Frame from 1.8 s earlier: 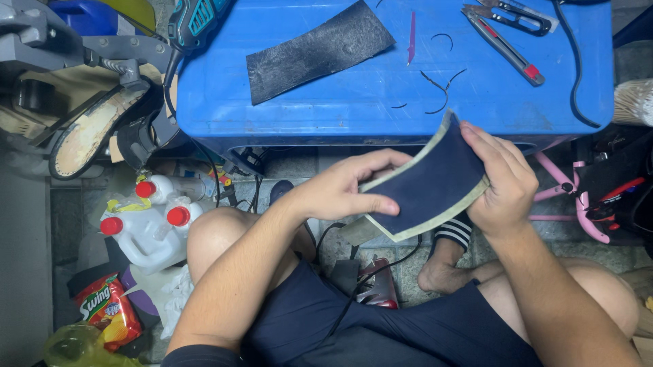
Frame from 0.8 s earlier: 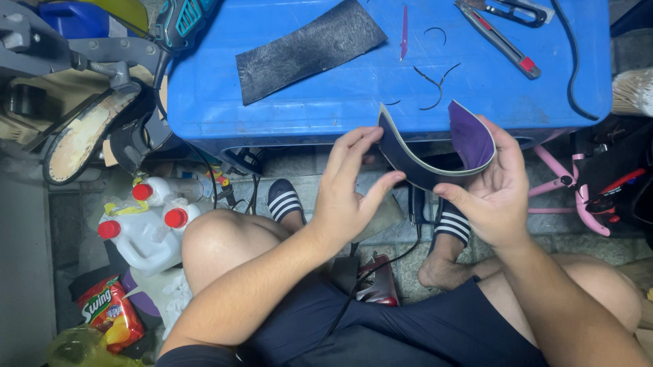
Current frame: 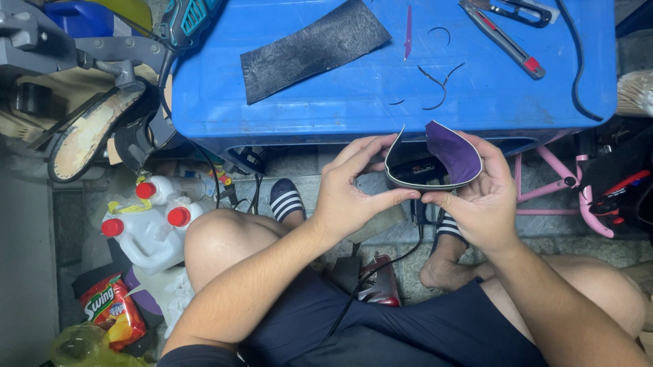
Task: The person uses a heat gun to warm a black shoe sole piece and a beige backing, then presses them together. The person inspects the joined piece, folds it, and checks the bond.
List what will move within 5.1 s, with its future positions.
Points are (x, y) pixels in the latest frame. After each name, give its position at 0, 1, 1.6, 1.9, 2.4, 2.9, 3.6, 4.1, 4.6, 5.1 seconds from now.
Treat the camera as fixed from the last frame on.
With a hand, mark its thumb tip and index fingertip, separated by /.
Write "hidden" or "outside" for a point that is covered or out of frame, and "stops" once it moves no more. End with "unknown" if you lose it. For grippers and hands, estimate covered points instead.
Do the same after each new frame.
navy and purple shoe piece with beige border: (441, 175) (431, 181) (407, 195) (408, 205) (405, 201) (400, 210) (397, 206) (413, 190) (398, 180) (410, 188)
left hand: (414, 196)/(398, 134) (403, 188)/(369, 129) (410, 211)/(409, 193) (408, 211)/(409, 196) (406, 197)/(412, 185) (405, 193)/(410, 191) (406, 187)/(409, 172) (403, 174)/(381, 137) (387, 158)/(402, 146) (389, 166)/(382, 140)
right hand: (427, 197)/(457, 137) (428, 202)/(459, 135) (417, 204)/(425, 194) (416, 208)/(422, 199) (411, 210)/(414, 190) (415, 206)/(414, 198) (419, 211)/(417, 197) (427, 192)/(428, 176) (408, 193)/(427, 152) (426, 186)/(424, 167)

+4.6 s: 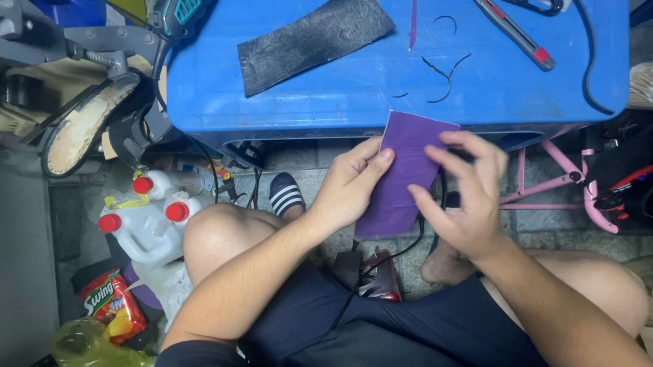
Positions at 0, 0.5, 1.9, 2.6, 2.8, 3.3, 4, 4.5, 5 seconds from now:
navy and purple shoe piece with beige border: (402, 175) (414, 183) (409, 177) (424, 195) (415, 185) (412, 165) (420, 178) (422, 185) (416, 189)
left hand: (390, 152)/(406, 140) (392, 161)/(385, 134) (393, 179)/(391, 174) (413, 209)/(414, 186) (411, 198)/(408, 172) (407, 180)/(393, 187) (397, 194)/(404, 183) (398, 193)/(408, 183) (410, 198)/(417, 181)
right hand: (412, 188)/(432, 146) (431, 181)/(428, 161) (428, 187)/(430, 173) (432, 191)/(429, 181) (441, 183)/(441, 175) (459, 173)/(470, 174) (457, 172)/(462, 173) (451, 178)/(457, 183) (441, 189)/(452, 181)

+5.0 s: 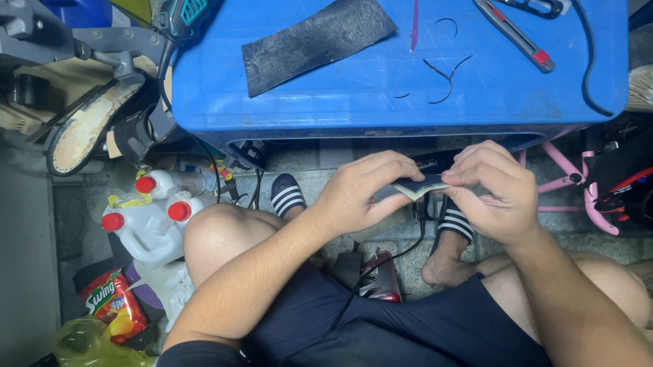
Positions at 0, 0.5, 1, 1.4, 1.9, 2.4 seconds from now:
navy and purple shoe piece with beige border: (414, 187) (397, 207) (413, 158) (417, 175) (470, 149) (399, 83)
left hand: (409, 195)/(415, 178) (396, 155)/(407, 176) (398, 159)/(388, 150) (407, 176)/(402, 164) (410, 186)/(401, 169) (329, 91)/(301, 58)
right hand: (439, 186)/(450, 179) (430, 183)/(430, 174) (440, 169)/(433, 142) (427, 177)/(427, 155) (446, 157)/(457, 132) (480, 94)/(485, 85)

